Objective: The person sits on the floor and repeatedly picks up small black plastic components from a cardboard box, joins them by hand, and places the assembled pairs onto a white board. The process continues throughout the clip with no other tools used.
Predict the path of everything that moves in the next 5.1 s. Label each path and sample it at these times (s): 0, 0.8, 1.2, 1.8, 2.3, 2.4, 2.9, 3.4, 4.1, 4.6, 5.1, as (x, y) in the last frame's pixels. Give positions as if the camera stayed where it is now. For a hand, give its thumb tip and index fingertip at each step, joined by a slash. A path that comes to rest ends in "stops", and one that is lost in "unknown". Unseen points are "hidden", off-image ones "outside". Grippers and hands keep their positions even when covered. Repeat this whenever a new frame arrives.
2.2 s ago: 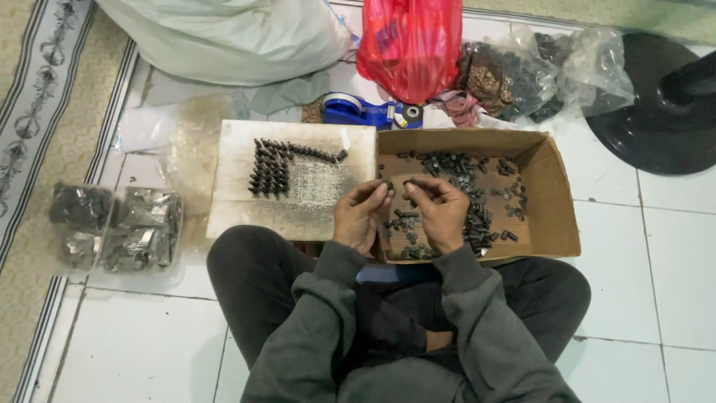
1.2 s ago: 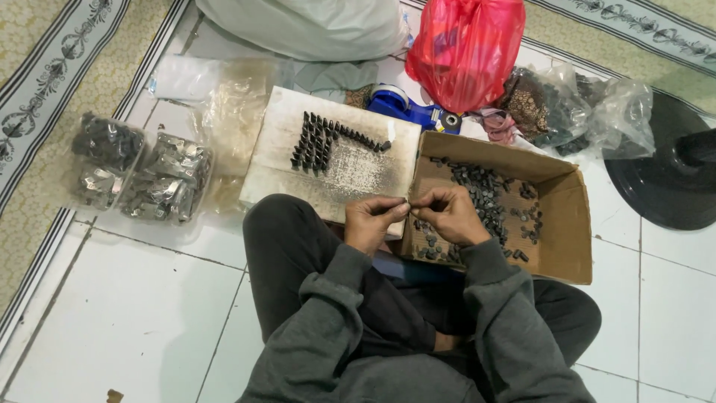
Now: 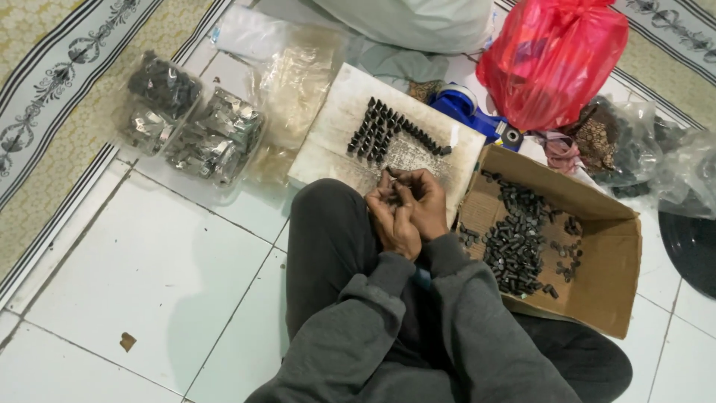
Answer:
small black plastic cap: hidden hidden hidden hidden hidden hidden (500, 195) (508, 197) (516, 197) (508, 196) (482, 203)
small black plastic insert: hidden hidden hidden hidden hidden hidden hidden hidden (486, 232) (528, 210) (490, 204)
left hand: (408, 202)/(393, 195) (412, 206)/(386, 188) (441, 227)/(435, 212) (471, 230)/(469, 231) (470, 215)/(468, 214) (472, 209)/(473, 206) (507, 202)/(497, 195) (511, 199)/(503, 192) (514, 198)/(510, 193) (505, 197)/(503, 190) (483, 208)/(474, 197)
right hand: (397, 184)/(398, 176) (391, 193)/(400, 197) (471, 210)/(478, 207) (489, 234)/(485, 227) (488, 233)/(485, 225) (485, 235)/(483, 229) (479, 239)/(485, 233) (474, 241)/(478, 234) (486, 233)/(488, 225) (526, 216)/(535, 209) (491, 209)/(499, 203)

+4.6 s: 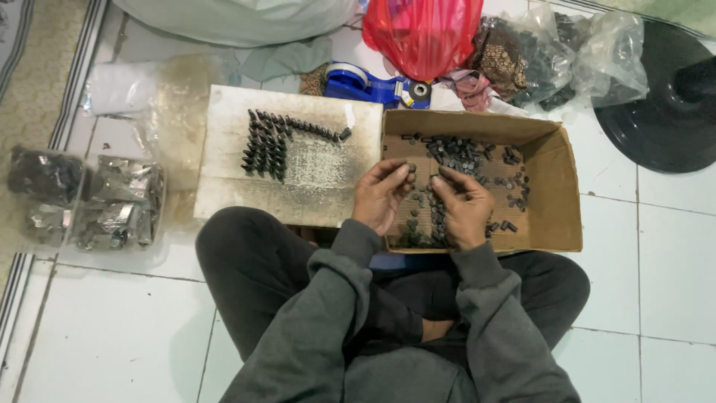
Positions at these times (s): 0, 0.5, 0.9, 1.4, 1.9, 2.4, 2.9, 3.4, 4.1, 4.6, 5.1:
small black plastic cap: (411, 168) (380, 187) (374, 200) (369, 196) (332, 189) (291, 157) (285, 146) hidden hidden hidden hidden
small black plastic insert: (435, 174) (388, 185) (378, 201) (372, 197) (335, 187) hidden hidden hidden hidden hidden hidden
left hand: (407, 170)/(405, 163) (380, 193)/(373, 183) (377, 202)/(365, 191) (374, 198)/(364, 188) (328, 200)/(317, 186) (322, 190)/(306, 177) (315, 184)/(295, 167) (324, 189)/(301, 168) (380, 184)/(384, 176) (389, 186)/(385, 193) (394, 182)/(386, 183)
right hand: (435, 180)/(442, 170) (390, 190)/(397, 181) (382, 204)/(381, 196) (387, 200)/(386, 182) (340, 190)/(341, 183) (315, 173)/(319, 170) (313, 165)/(315, 160) (320, 173)/(325, 166) (405, 209)/(399, 201) (410, 203)/(408, 195) (393, 223)/(393, 220)

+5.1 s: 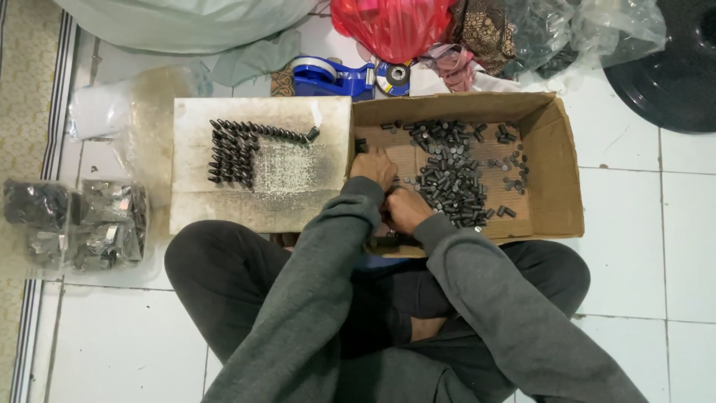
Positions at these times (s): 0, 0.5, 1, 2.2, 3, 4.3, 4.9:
small black plastic cap: hidden (399, 145) (356, 182) (346, 194) (299, 180) (251, 161) hidden
small black plastic insert: hidden (386, 199) (375, 175) (352, 196) (301, 178) hidden hidden
left hand: (386, 172)/(378, 173) (398, 151)/(392, 141) (355, 189)/(348, 175) (343, 200)/(339, 189) (293, 192)/(288, 179) (286, 199)/(264, 176) (349, 185)/(341, 168)
right hand: (386, 215)/(387, 211) (388, 198)/(384, 194) (377, 179)/(382, 172) (363, 198)/(357, 188) (310, 184)/(311, 175) (283, 178)/(284, 170) (420, 166)/(412, 159)

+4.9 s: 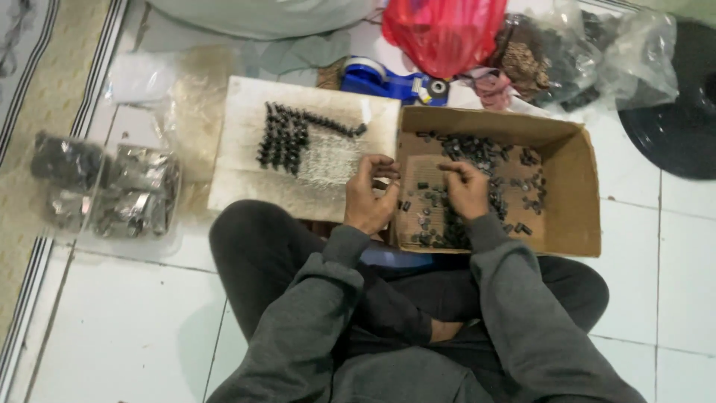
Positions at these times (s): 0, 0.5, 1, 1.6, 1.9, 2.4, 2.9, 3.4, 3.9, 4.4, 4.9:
small black plastic cap: hidden hidden hidden (433, 159) (413, 170) (376, 178) (370, 178) (379, 188) (372, 176) (311, 155) (295, 150)
small black plastic insert: hidden hidden hidden hidden hidden (403, 169) (379, 175) (385, 189) (375, 176) (313, 155) hidden
left hand: (393, 182)/(389, 164) (419, 174)/(422, 178) (408, 173)/(407, 180) (429, 161)/(432, 154) (414, 175)/(409, 160) (378, 185)/(368, 175) (372, 185)/(362, 174) (379, 191)/(373, 181) (373, 182)/(366, 172) (319, 171)/(320, 170) (335, 189)/(313, 164)
right hand: (449, 176)/(442, 168) (401, 219)/(406, 221) (403, 219)/(413, 219) (398, 209)/(400, 208) (397, 209)/(400, 207) (407, 171)/(407, 163) (383, 178)/(384, 170) (386, 193)/(383, 185) (376, 180)/(376, 169) (326, 166)/(323, 152) (316, 162)/(321, 164)

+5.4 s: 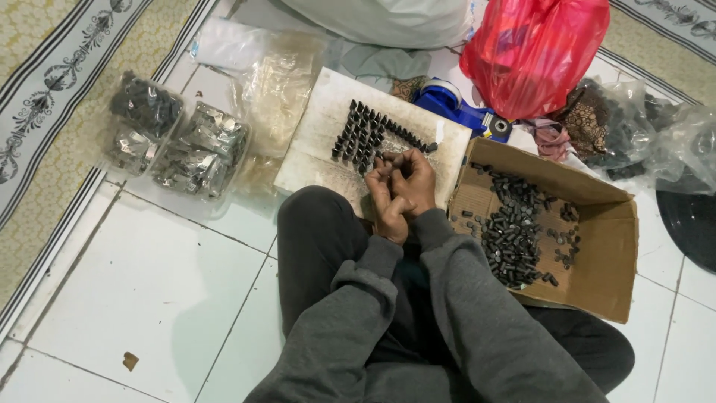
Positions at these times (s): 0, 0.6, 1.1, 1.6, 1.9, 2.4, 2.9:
left hand: (414, 199)/(391, 169) (412, 195)/(389, 165) (416, 202)/(399, 186) (477, 186)/(485, 185) (473, 180)/(480, 173) (462, 184)/(461, 180) (459, 192)/(452, 197)
right hand: (397, 168)/(397, 165) (394, 156)/(397, 156) (458, 164)/(468, 162) (453, 221)/(446, 210) (441, 217)/(441, 219) (435, 232)/(439, 230) (489, 218)/(495, 212)

